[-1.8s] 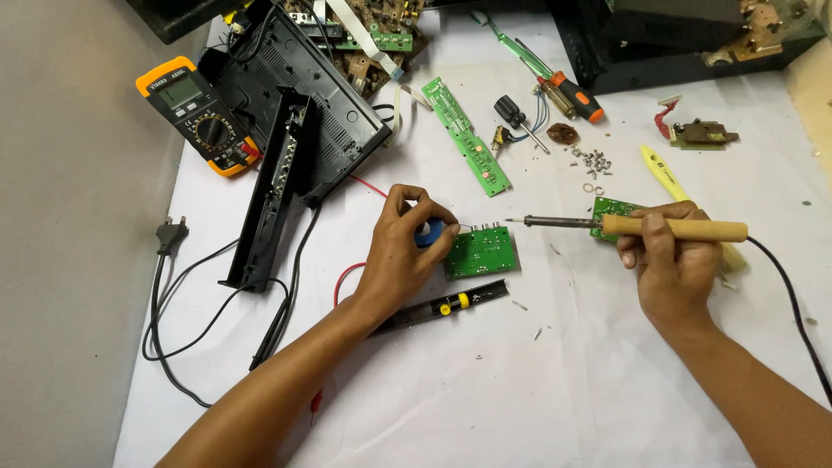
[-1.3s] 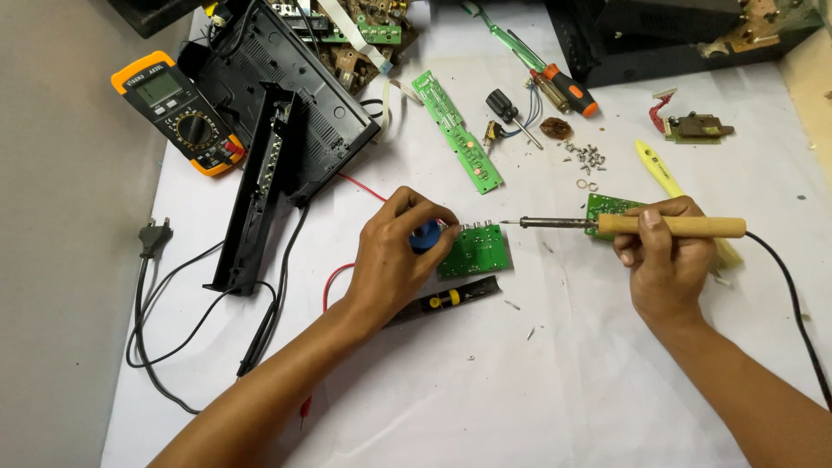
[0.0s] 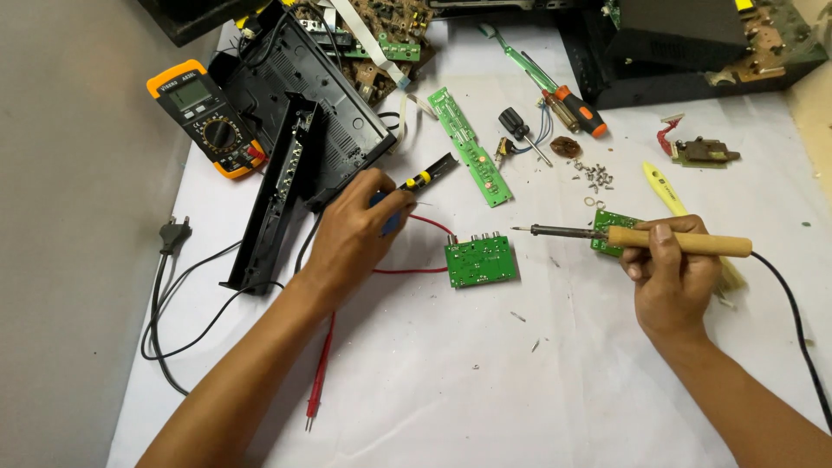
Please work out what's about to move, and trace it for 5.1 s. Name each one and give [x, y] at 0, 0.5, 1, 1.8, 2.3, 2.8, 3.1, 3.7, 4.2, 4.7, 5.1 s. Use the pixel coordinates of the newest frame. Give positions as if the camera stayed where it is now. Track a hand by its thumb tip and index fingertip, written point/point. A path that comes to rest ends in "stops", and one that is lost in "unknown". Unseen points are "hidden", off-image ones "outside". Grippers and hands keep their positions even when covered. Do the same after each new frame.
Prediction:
wooden-handled soldering iron: [630, 239] [624, 241] [611, 248] [607, 248] [605, 250] [607, 251] [606, 252] [606, 254] [606, 255] [658, 196] [648, 193]
blue solder wire spool: [386, 214] [446, 242] [453, 249] hidden hidden hidden hidden hidden hidden [454, 235] [459, 259]
left hand: [412, 204]/[408, 198] [468, 234]/[470, 228] [468, 234]/[468, 233] [471, 232]/[466, 237] [468, 231]/[463, 240] [470, 230]/[463, 240] [468, 229]/[463, 240] [467, 231]/[464, 238] [466, 230]/[462, 241] [473, 232]/[470, 235] [474, 255]/[481, 253]
right hand: [663, 225]/[649, 237] [651, 226]/[644, 239] [630, 235]/[634, 247] [625, 237]/[626, 248] [622, 239]/[622, 246] [624, 240]/[626, 246] [624, 242]/[627, 247] [628, 246]/[624, 248] [630, 247]/[624, 251] [665, 198]/[677, 192] [647, 195]/[658, 185]

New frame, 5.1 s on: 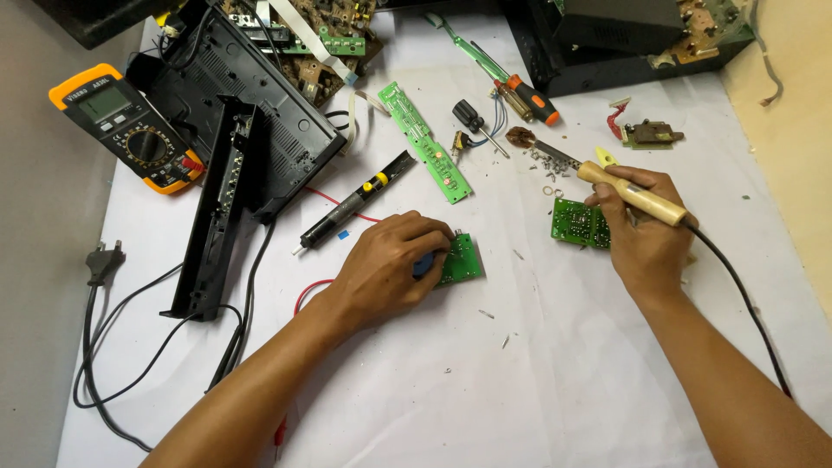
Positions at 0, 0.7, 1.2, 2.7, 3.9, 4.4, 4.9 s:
wooden-handled soldering iron: [605, 182] [626, 212] [590, 247] [571, 258] stops
left hand: [438, 258]/[445, 256] [426, 238]/[422, 248] [434, 246]/[430, 257] stops
right hand: [604, 184]/[613, 173] [649, 206]/[645, 208] [611, 238]/[607, 251] [586, 252]/[588, 255] stops

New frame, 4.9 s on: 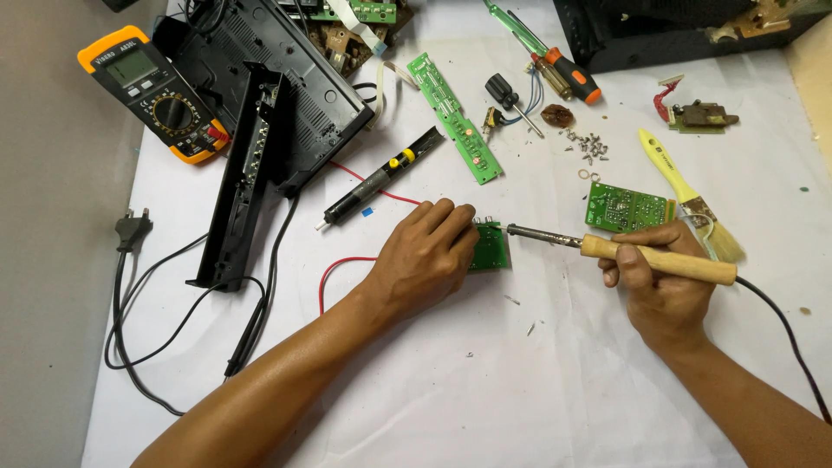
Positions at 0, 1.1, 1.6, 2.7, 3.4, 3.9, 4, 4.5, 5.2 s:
blue solder wire spool: hidden hidden hidden [404, 229] [403, 224] [402, 210] [399, 212] [416, 227] [415, 232]
left hand: [463, 227]/[458, 243] [463, 227]/[457, 247] [464, 226]/[458, 248] [426, 216]/[423, 225] [423, 214]/[423, 214] [431, 206]/[426, 199] [429, 206]/[420, 199] [440, 216]/[431, 215] [438, 221]/[431, 219]

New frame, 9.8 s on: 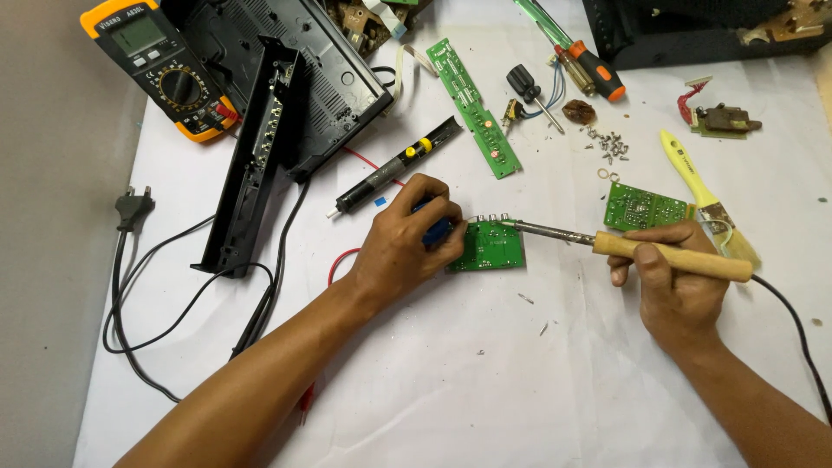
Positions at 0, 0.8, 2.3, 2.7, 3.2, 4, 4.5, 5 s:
wooden-handled soldering iron: [620, 247] [618, 252] [637, 249] [636, 247] [633, 248] [633, 247] [633, 248] [642, 245]
blue solder wire spool: [435, 229] [439, 232] [447, 234] [451, 234] stops
left hand: [460, 221]/[457, 217] [460, 229]/[462, 224] [471, 225]/[469, 222] [475, 229]/[471, 222] stops
right hand: [643, 242]/[638, 242] [639, 245]/[634, 247] [669, 237]/[658, 243] [667, 236]/[658, 243] [663, 238]/[655, 243] [663, 238]/[654, 244] [662, 238]/[656, 244] [672, 235]/[664, 244]

